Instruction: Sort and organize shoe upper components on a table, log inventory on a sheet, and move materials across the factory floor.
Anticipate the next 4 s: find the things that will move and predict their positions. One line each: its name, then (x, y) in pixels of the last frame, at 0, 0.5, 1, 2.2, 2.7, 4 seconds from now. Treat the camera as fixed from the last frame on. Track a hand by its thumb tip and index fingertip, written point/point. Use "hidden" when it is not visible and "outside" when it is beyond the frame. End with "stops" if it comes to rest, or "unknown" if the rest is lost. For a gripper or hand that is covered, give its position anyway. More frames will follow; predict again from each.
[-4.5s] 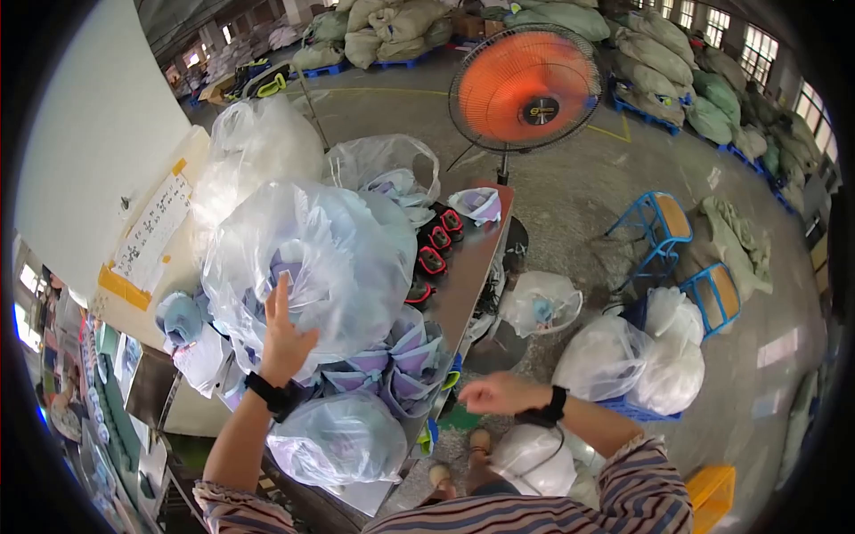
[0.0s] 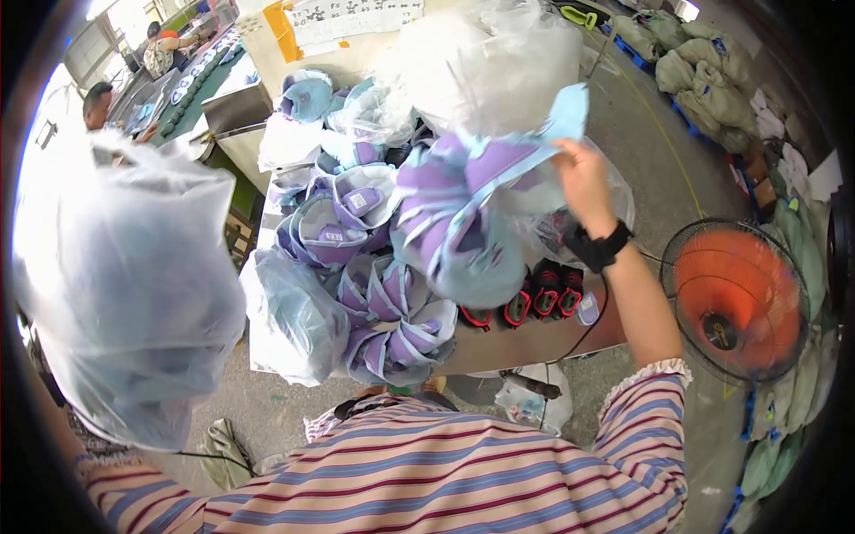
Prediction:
large translucent bag of shoe uppers: hidden hidden (198, 399) (247, 409) (244, 418) (281, 432)
bundle of purple-blue uppers with white string: (461, 214) (444, 268) stops
single purple-blue shoe upper: hidden (614, 240) (602, 272) hidden hidden (590, 285)
loose clear plastic bag with a few uppers: (581, 200) (581, 200) (581, 200) (545, 170) (539, 166) (547, 189)
right hand: (551, 158)/(546, 147) (615, 275)/(612, 276) (590, 306)/(588, 301) (536, 166)/(538, 163) (513, 206)/(511, 170) (578, 135)/(574, 129)

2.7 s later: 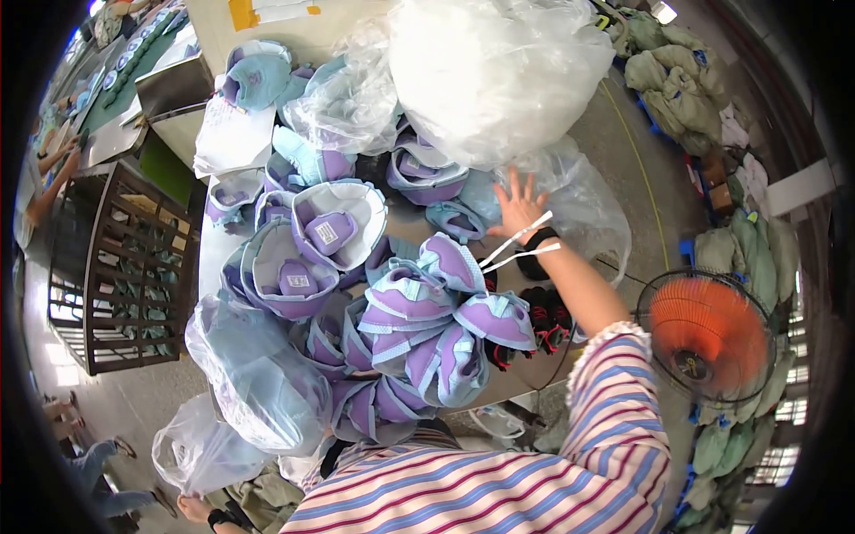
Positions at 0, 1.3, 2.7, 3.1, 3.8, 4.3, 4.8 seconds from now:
large translucent bag of shoe uppers: (211, 451) (253, 463) (276, 413) stops
smaller tied bag of blue shoe uppers: (258, 374) (258, 374) (258, 374) (258, 374) (236, 375) (241, 387) (247, 394)
small fanned bundle of purple-blue uppers: (377, 407) (377, 407) (377, 407) (377, 407) (377, 407) (371, 405) (359, 415)
loose clear plastic bag with a few uppers: (554, 207) (548, 217) hidden (552, 231) stops
left hand: (180, 498)/(180, 492) (222, 513)/(224, 511) (295, 456)/(291, 449) (275, 479)/(229, 453) (250, 437)/(217, 426) (257, 446)/(226, 440) (363, 418)/(311, 397)
right hand: (499, 227)/(500, 186) (581, 156)/(577, 148) (342, 484)/(335, 479) (342, 487)/(334, 481) (366, 450)/(366, 431) (372, 412)/(360, 379) (381, 433)/(380, 399)

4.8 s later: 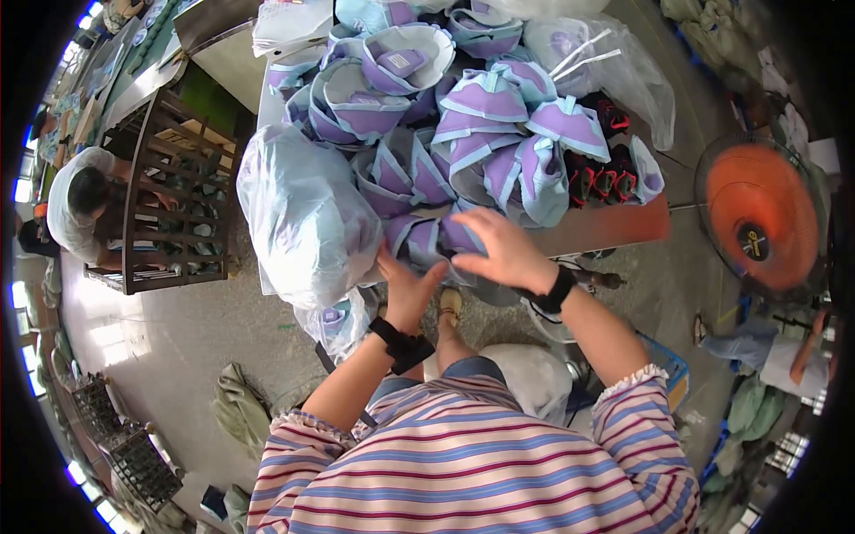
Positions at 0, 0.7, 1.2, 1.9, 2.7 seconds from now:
bundle of purple-blue uppers with white string: (516, 144) (516, 144) (508, 141) (751, 96) (673, 356)
small fanned bundle of purple-blue uppers: (434, 243) (446, 244) (448, 240) (464, 237) (458, 239)
single light-blue shoe upper with purple tongue: hidden hidden hidden (475, 108) (492, 77)
left hand: (435, 262)/(378, 234) (397, 270)/(380, 244) (428, 277)/(383, 246) (439, 283)/(395, 256) (458, 59)/(456, 59)
right hand: (460, 261)/(460, 217) (453, 292)/(443, 283) (535, 139)/(528, 100) unknown

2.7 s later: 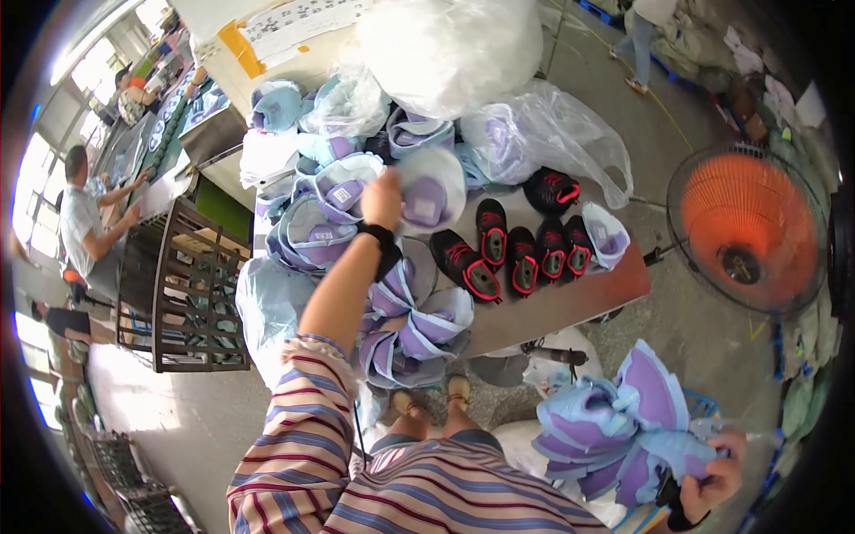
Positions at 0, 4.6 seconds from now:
bundle of purple-blue uppers with white string: (625, 430) outside
large stuffed white plastic bag: (448, 51) (644, 409)
single light-blue shoe upper with purple tongue: (427, 191) (423, 232)
left hand: (396, 181)/(395, 181) (619, 462)/(621, 460)

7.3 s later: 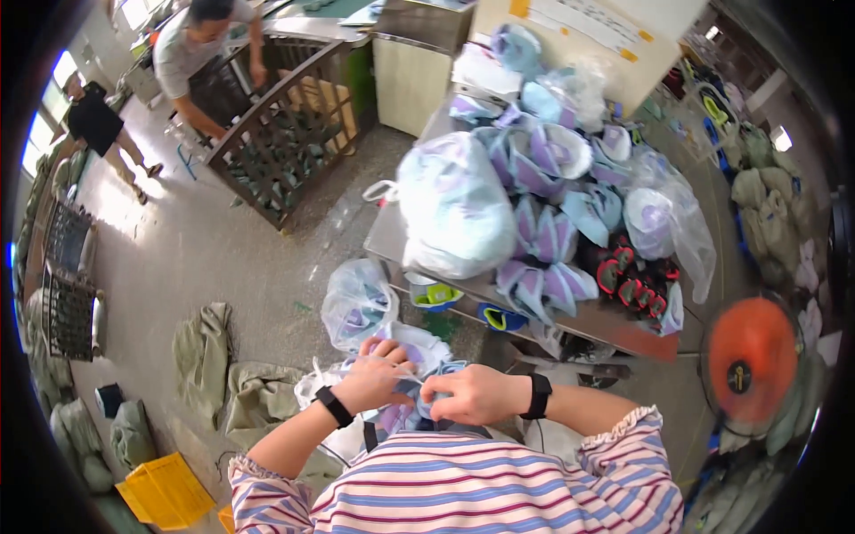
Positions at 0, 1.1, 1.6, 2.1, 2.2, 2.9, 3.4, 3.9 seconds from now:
bundle of purple-blue uppers with white string: (412, 390) (213, 207) (287, 125) (288, 93) (292, 71) outside outside (343, 0)
smaller tied bag of blue shoe uppers: (454, 204) (452, 190) (413, 114) (394, 108) (394, 108) hidden hidden hidden
left hand: (413, 407)/(421, 371) (183, 218)/(182, 218) (267, 128)/(269, 123) (274, 90)/(274, 93) (278, 66)/(278, 69) outside outside outside
right hand: (449, 418)/(444, 417) (470, 267)/(456, 228) (368, 166)/(388, 145) (266, 141)/(280, 131) (280, 119)/(298, 104) outside outside outside

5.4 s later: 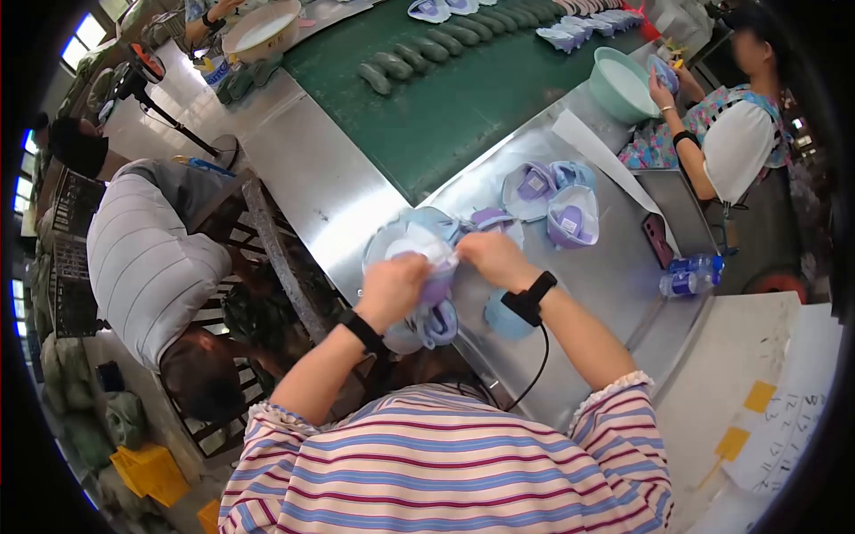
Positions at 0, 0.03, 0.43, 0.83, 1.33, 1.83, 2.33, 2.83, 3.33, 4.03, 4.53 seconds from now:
bundle of purple-blue uppers with white string: (417, 274) (411, 275) (408, 212) (423, 230) (429, 232) (437, 225) (437, 225) (444, 224) (441, 220) (431, 224) (408, 220)
small stack of light-blue laced uppers: hidden hidden (320, 259) (357, 284) (360, 284) (179, 275) (355, 263) (519, 317) (485, 282) (473, 277) (600, 299)
left hand: (418, 271)/(417, 271) (403, 265)/(405, 265) (327, 251)/(342, 259) (366, 289)/(369, 270) (343, 273)/(345, 273) (180, 307)/(177, 315) (324, 278)/(319, 271) (414, 255)/(420, 217) (462, 264)/(464, 250) (459, 245)/(472, 240) (431, 251)/(428, 232)
right hand: (467, 255)/(461, 250) (471, 247)/(468, 244) (494, 247)/(495, 262) (504, 278)/(505, 279) (523, 266)/(522, 271) (535, 265)/(534, 273) (473, 276)/(475, 237) (542, 341)/(529, 326) (503, 293)/(499, 291) (497, 264)/(493, 258) (637, 302)/(627, 272)

